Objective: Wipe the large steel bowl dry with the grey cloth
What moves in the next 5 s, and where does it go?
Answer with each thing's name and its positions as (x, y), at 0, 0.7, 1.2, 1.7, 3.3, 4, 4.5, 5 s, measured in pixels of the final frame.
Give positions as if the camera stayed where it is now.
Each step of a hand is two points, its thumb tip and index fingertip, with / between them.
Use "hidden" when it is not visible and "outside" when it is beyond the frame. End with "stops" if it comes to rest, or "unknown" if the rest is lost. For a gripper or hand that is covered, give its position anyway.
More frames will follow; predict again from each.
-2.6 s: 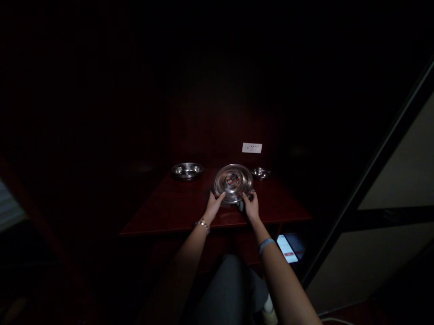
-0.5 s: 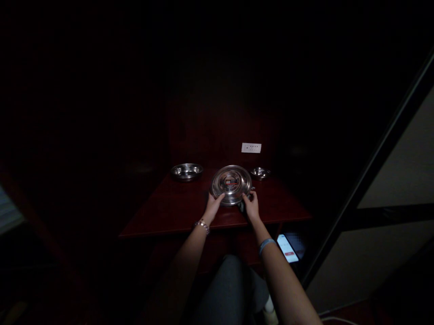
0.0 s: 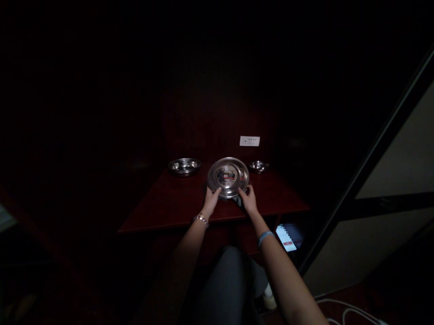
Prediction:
grey cloth: (239, 200) (241, 201) (241, 201) (241, 201) (247, 182) (219, 191) (228, 190) (238, 189)
right hand: (240, 189)/(243, 190) (241, 188)/(244, 189) (241, 188)/(244, 189) (241, 188)/(244, 189) (249, 182)/(250, 179) (216, 195)/(211, 184) unknown

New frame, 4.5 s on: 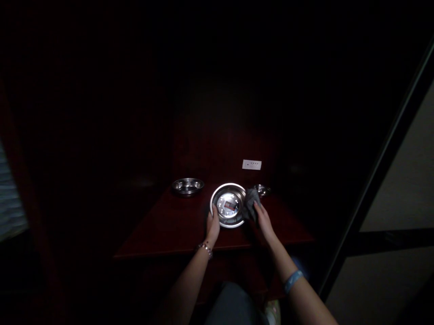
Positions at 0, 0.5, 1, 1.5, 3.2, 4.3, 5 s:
grey cloth: (232, 214) (241, 213) stops

